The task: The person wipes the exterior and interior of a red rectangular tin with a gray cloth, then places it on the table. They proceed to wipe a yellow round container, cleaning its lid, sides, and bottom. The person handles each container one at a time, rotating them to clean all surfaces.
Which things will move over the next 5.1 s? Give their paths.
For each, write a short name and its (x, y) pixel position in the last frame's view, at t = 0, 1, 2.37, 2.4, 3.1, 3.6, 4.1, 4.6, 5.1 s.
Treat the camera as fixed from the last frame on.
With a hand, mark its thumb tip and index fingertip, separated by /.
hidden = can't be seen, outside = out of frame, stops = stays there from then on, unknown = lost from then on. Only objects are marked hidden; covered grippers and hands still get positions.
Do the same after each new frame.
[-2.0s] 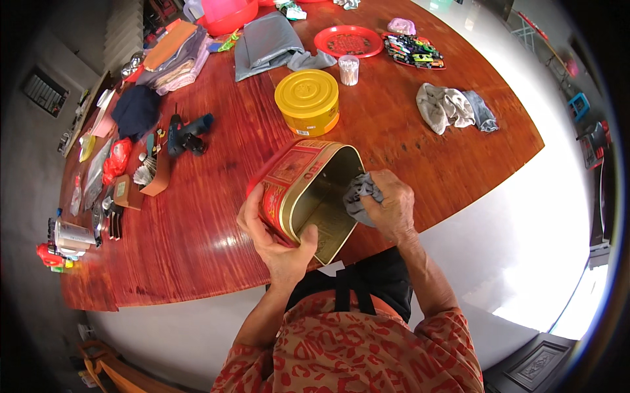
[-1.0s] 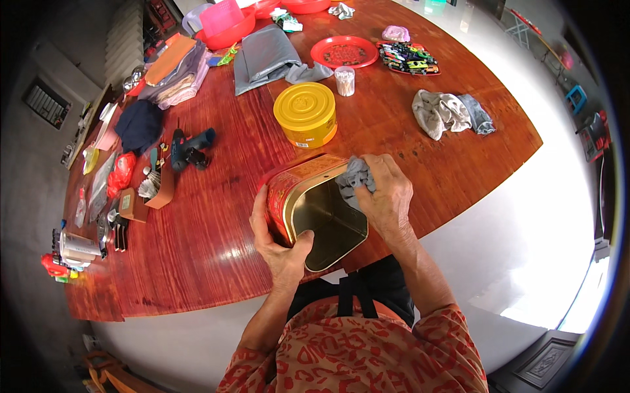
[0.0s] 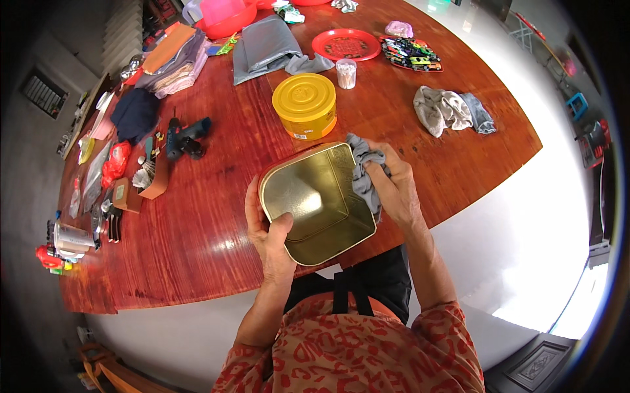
red rectangular tin: (317, 202) (310, 200) (298, 190) (300, 192) (310, 220) (305, 229) (324, 247) (327, 230) (286, 185)
gray wiping cloth: (365, 172) (357, 177) (376, 230) (385, 215) (346, 171) (325, 229) (352, 171) (351, 202) (350, 230)
left hand: (287, 216)/(258, 178) (309, 213)/(258, 175) (267, 204)/(245, 181) (267, 206)/(251, 181) (271, 225)/(288, 197) (271, 229)/(292, 202) (278, 238)/(303, 216) (297, 229)/(313, 224) (271, 215)/(284, 198)
right hand: (364, 168)/(358, 148) (361, 194)/(350, 180) (374, 237)/(365, 221) (385, 222)/(376, 203) (350, 178)/(345, 161) (336, 242)/(323, 222) (365, 176)/(350, 171) (339, 190)/(325, 194) (347, 226)/(339, 219)

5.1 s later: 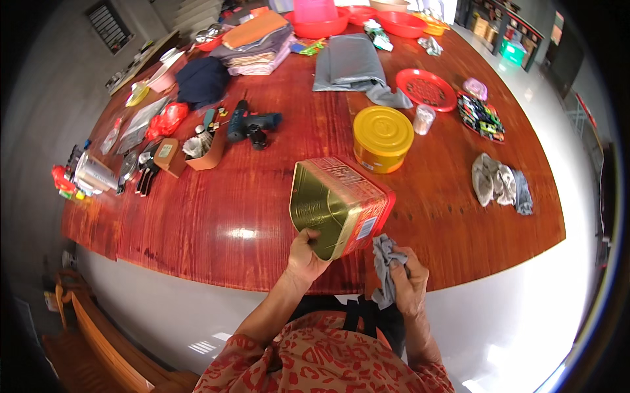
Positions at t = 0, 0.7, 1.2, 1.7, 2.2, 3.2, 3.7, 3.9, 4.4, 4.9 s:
red rectangular tin: (341, 206) (307, 162) (307, 152) (308, 151) (311, 155) (305, 139) (312, 127) (315, 125) (315, 123) (308, 127)
gray wiping cloth: (386, 267) (345, 204) (341, 193) (341, 191) (361, 197) (388, 197) stops
left hand: (317, 229)/(333, 218) (303, 185)/(306, 176) (304, 172)/(303, 173) (305, 163)/(303, 167) (297, 165)/(278, 177) (319, 166)/(309, 163) (280, 139)/(288, 130) (276, 141)/(291, 133) (283, 142)/(287, 137) (279, 146)/(280, 143)
right hand: (387, 263)/(382, 254) (344, 187)/(342, 180) (340, 172)/(338, 171) (341, 171)/(337, 171) (359, 191)/(369, 177) (345, 177)/(350, 159) (331, 153)/(357, 124) (331, 138)/(357, 124) (325, 128)/(346, 116) (319, 128)/(339, 117)

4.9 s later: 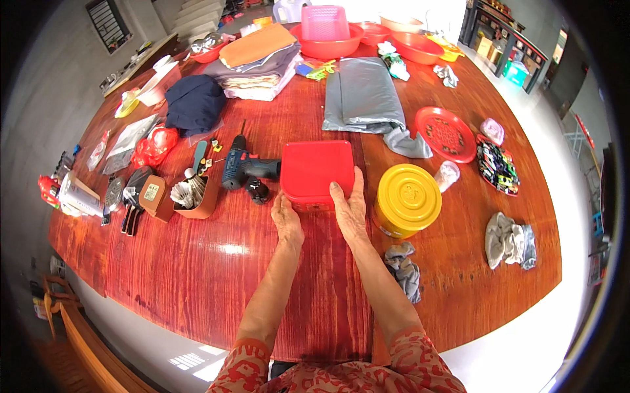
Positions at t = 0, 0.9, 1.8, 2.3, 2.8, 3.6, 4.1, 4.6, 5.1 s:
gray wiping cloth: (404, 270) (404, 270) (410, 286) (407, 284) (355, 276) (355, 281) (419, 293) (395, 268) (389, 264)
yellow round container: (407, 200) (397, 193) (395, 290) (387, 284) (389, 281) (393, 284) stops
left hand: (282, 194)/(282, 188) (413, 225)/(404, 166) (382, 318)/(376, 269) (379, 300)/(363, 262) (369, 299)/(360, 270) (375, 296)/(366, 271) (380, 297)/(359, 263) (381, 299)/(365, 258) (381, 301)/(366, 260)
right hand: (332, 183)/(353, 167) (421, 371)/(423, 342) (398, 314)/(405, 301) (405, 291)/(411, 279) (358, 288)/(353, 279) (359, 293)/(355, 283) (421, 291)/(422, 286) (393, 271)/(394, 261) (391, 272)/(390, 263)

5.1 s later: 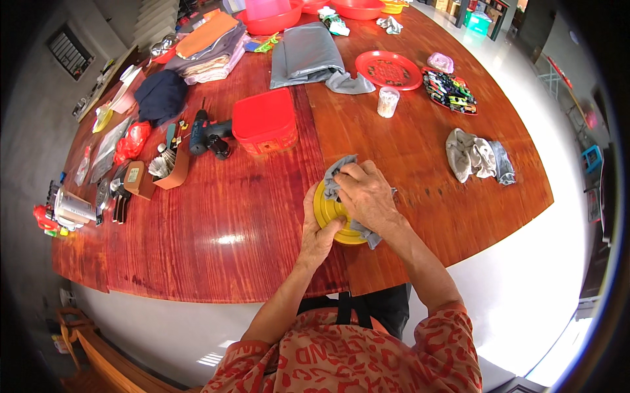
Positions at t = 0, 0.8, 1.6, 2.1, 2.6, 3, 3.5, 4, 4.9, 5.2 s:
gray wiping cloth: (342, 183) (355, 177) (383, 195) (396, 197) (355, 222) (357, 203) (353, 202) (394, 201) (364, 239) (389, 212)
yellow round container: (349, 206) (350, 206) (359, 212) (371, 212) (369, 215) (374, 217) (377, 217) (382, 217) (366, 198) (359, 212)
left hand: (342, 219)/(319, 183) (333, 208)/(316, 182) (338, 196)/(334, 196) (347, 191)/(350, 188) (325, 189)/(348, 190) (333, 193)/(347, 189) (335, 196)/(349, 191) (373, 208)/(357, 198) (317, 208)/(348, 199) (325, 217)/(356, 205)
right hand: (345, 190)/(340, 180) (356, 185)/(352, 173) (384, 207)/(383, 193) (399, 211)/(399, 196) (358, 241)/(353, 232) (359, 217)/(352, 204) (358, 215)/(354, 201) (397, 182)/(401, 174) (369, 249)/(377, 235) (403, 212)/(412, 191)

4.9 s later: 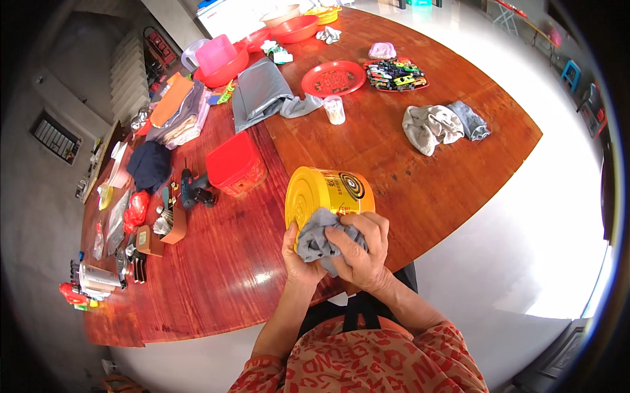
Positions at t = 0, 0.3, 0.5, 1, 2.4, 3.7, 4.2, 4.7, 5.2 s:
gray wiping cloth: (323, 239) (341, 209) (341, 209) (334, 223) (387, 197) (383, 230) (334, 241) (385, 226) (367, 239)
yellow round container: (329, 203) (326, 217) (326, 222) (325, 233) (333, 248) (353, 248) (354, 245) (357, 247) (352, 247)
left hand: (286, 224)/(314, 209) (294, 230)/(323, 212) (295, 232)/(324, 214) (294, 240)/(318, 223) (314, 270)/(306, 224) (358, 279)/(323, 223) stops
right hand: (335, 247)/(329, 232) (357, 204)/(355, 183) (359, 203)/(351, 186) (345, 223)/(343, 211) (383, 207)/(382, 194) (372, 217)/(369, 204) (349, 256)/(342, 243) (384, 226)/(380, 216) (375, 257)/(372, 244)

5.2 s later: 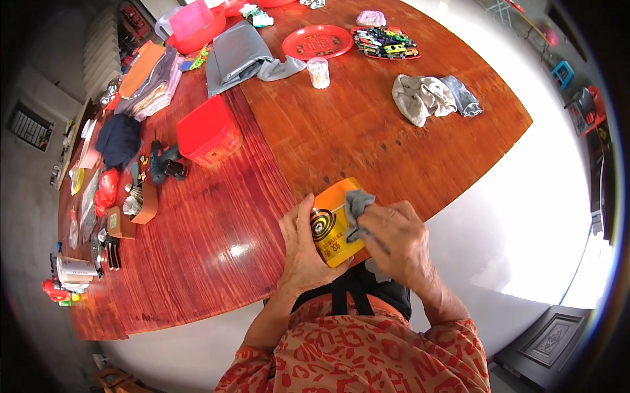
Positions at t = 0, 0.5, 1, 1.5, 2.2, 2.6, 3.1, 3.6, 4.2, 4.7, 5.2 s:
gray wiping cloth: (359, 214) (357, 211) (350, 200) (298, 228) (313, 201) (315, 197) (352, 203) (327, 223) (320, 222) (336, 201) (297, 222)
yellow round container: (341, 222) (337, 223) (326, 234) (312, 234) (312, 224) (321, 227) (321, 222) (320, 219) (317, 218) (311, 225) (308, 224)
left hand: (349, 254)/(310, 196) (345, 255)/(305, 198) (332, 264)/(289, 212) (324, 263)/(279, 207) (329, 254)/(278, 201) (337, 254)/(293, 202) (332, 254)/(283, 202) (332, 247)/(284, 198) (328, 249)/(279, 201) (326, 251)/(276, 205) (320, 261)/(266, 207)
right hand: (368, 234)/(365, 220) (368, 224)/(363, 211) (350, 200)/(344, 187) (312, 240)/(301, 229) (332, 218)/(323, 207) (335, 213)/(324, 200) (361, 214)/(351, 202) (344, 243)/(336, 230) (342, 242)/(332, 230) (342, 201)/(335, 186) (318, 239)/(307, 228)

